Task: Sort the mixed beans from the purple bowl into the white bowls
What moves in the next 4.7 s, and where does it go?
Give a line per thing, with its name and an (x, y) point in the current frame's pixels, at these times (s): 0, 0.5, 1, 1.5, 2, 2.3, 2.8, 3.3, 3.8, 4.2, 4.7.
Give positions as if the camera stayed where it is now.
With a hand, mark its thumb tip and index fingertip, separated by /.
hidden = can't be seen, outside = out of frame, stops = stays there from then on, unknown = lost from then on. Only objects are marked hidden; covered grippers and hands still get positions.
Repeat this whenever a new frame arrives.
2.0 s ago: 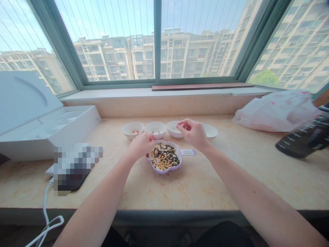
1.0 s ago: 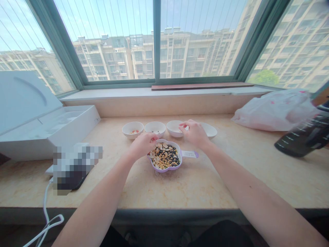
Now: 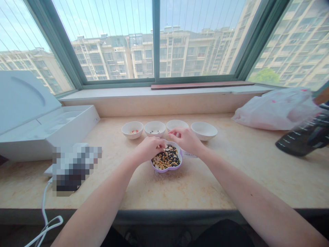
reddish bean: (164, 148) (160, 131) (157, 129) (157, 129) (155, 129) (142, 126) (134, 130) hidden hidden hidden hidden
small pale bean: hidden hidden hidden hidden hidden hidden hidden hidden (163, 159) (163, 150) (168, 136)
left hand: (163, 149)/(165, 152) (163, 133)/(162, 133) (157, 127)/(155, 128) (157, 128)/(157, 128) (155, 130)/(156, 130) (141, 127)/(144, 127) (133, 130)/(135, 131) (139, 130)/(142, 129) (154, 137)/(156, 137) (157, 139)/(159, 142) (159, 141)/(160, 144)
right hand: (170, 135)/(169, 137) (168, 138)/(167, 141) (168, 139)/(167, 143) (168, 139)/(167, 143) (168, 139)/(167, 143) (168, 139)/(167, 144) (167, 142)/(166, 145) (165, 158)/(162, 158) (164, 159)/(163, 161) (162, 150)/(165, 153) (166, 132)/(170, 144)

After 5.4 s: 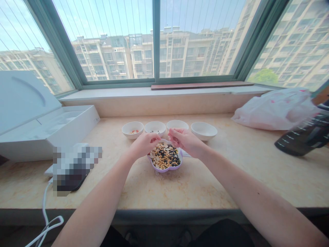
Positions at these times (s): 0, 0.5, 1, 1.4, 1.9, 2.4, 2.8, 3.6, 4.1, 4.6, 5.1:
small pale bean: (169, 133) (165, 138) (166, 134) (181, 127) hidden hidden hidden hidden hidden hidden hidden
small black bean: hidden hidden hidden hidden hidden (162, 155) (162, 154) (159, 131) (146, 123) (149, 124) (152, 129)
left hand: (160, 141)/(161, 145) (160, 142)/(162, 144) (160, 141)/(161, 144) (160, 141)/(162, 144) (160, 150)/(163, 150) (160, 155)/(163, 159) (159, 153)/(163, 158) (160, 130)/(158, 138) (148, 117)/(148, 130) (151, 122)/(150, 126) (153, 129)/(154, 130)
right hand: (168, 129)/(171, 140) (165, 138)/(168, 140) (169, 133)/(169, 135) (182, 128)/(179, 129) (184, 127)/(178, 127) (175, 133)/(171, 134) (173, 134)/(169, 135) (172, 135)/(169, 137) (170, 136)/(168, 138) (166, 145)/(165, 148) (165, 147)/(164, 150)

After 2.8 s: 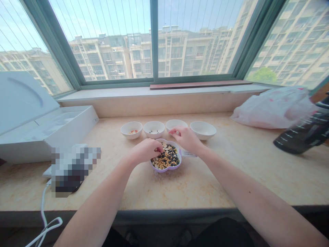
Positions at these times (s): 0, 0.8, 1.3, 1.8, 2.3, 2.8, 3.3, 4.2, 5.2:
small black bean: (161, 154) (157, 131) (144, 123) (148, 124) (151, 129) hidden hidden hidden hidden
left hand: (158, 153)/(162, 157) (159, 130)/(157, 138) (146, 117)/(146, 130) (149, 122)/(149, 126) (152, 129)/(152, 130) (151, 129)/(153, 126) (157, 142)/(157, 145) stops
right hand: (172, 133)/(168, 135) (171, 135)/(168, 136) (169, 136)/(167, 138) (165, 145)/(164, 148) (164, 147)/(163, 150) (166, 146)/(164, 148) (161, 153)/(159, 154) (165, 152)/(160, 155) (164, 148)/(161, 148)

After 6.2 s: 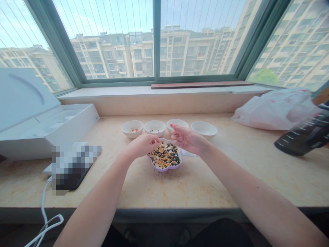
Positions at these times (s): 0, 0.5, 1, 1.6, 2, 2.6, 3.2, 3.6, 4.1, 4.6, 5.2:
small pale bean: (172, 127) (167, 135) (164, 137) (173, 127) (178, 125) (178, 126) hidden hidden hidden hidden hidden
reddish bean: hidden hidden hidden hidden hidden hidden (159, 150) (165, 142) (158, 127) (161, 129) (163, 130)
left hand: (158, 144)/(159, 147) (158, 144)/(160, 146) (159, 144)/(160, 147) (158, 145)/(160, 147) (159, 145)/(160, 147) (156, 145)/(156, 148) (157, 150)/(156, 155) (165, 144)/(164, 146) (160, 128)/(159, 126) (161, 131)/(161, 130) (164, 134)/(165, 132)
right hand: (171, 127)/(171, 127) (166, 137)/(166, 133) (165, 139)/(163, 139) (172, 126)/(172, 129) (179, 127)/(176, 126) (179, 127)/(177, 128) (172, 133)/(169, 135) (171, 133)/(170, 135) (171, 134)/(170, 136) (169, 135)/(169, 137) (169, 136)/(168, 138)

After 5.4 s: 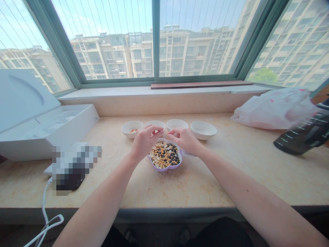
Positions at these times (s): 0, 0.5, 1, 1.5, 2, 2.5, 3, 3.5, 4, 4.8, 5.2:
reddish bean: (162, 130) (133, 123) (133, 128) hidden hidden hidden hidden hidden hidden hidden hidden
small pale bean: hidden hidden hidden hidden (161, 161) (162, 145) (173, 127) (178, 123) (170, 131) (175, 127) (179, 128)
left hand: (162, 133)/(164, 132) (133, 124)/(135, 124) (134, 128)/(134, 126) (146, 131)/(149, 128) (159, 140)/(163, 140) (159, 140)/(161, 142) (160, 141)/(161, 143) (159, 141)/(161, 143) (159, 141)/(162, 143) (160, 144)/(161, 147) (158, 147)/(157, 150)
right hand: (169, 136)/(168, 138) (168, 137)/(168, 140) (167, 141)/(165, 142) (164, 161)/(162, 161) (162, 161)/(161, 164) (160, 145)/(163, 151) (172, 124)/(174, 133) (177, 120)/(177, 128) (167, 131)/(171, 131) (174, 127)/(174, 130) (180, 128)/(178, 130)

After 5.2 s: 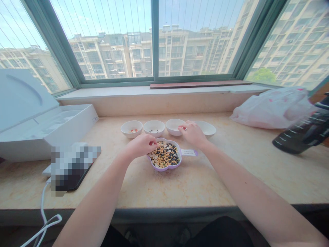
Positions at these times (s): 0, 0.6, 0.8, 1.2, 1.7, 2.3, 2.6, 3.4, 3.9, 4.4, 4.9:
small yellow bean: hidden hidden hidden (158, 159) (160, 147) (161, 135) (162, 135) (158, 129) (153, 126) (154, 129) (169, 142)
left hand: (157, 147)/(156, 150) (156, 160)/(155, 159) (156, 161)/(155, 163) (155, 160)/(152, 163) (160, 148)/(160, 151) (163, 137)/(163, 136) (164, 137)/(161, 138) (159, 129)/(156, 134) (153, 124)/(152, 130) (156, 126)/(153, 134) (169, 143)/(169, 146)
right hand: (180, 128)/(178, 130) (176, 130)/(174, 131) (175, 130)/(173, 131) (174, 131)/(173, 132) (172, 131)/(172, 133) (172, 132)/(171, 133) stops

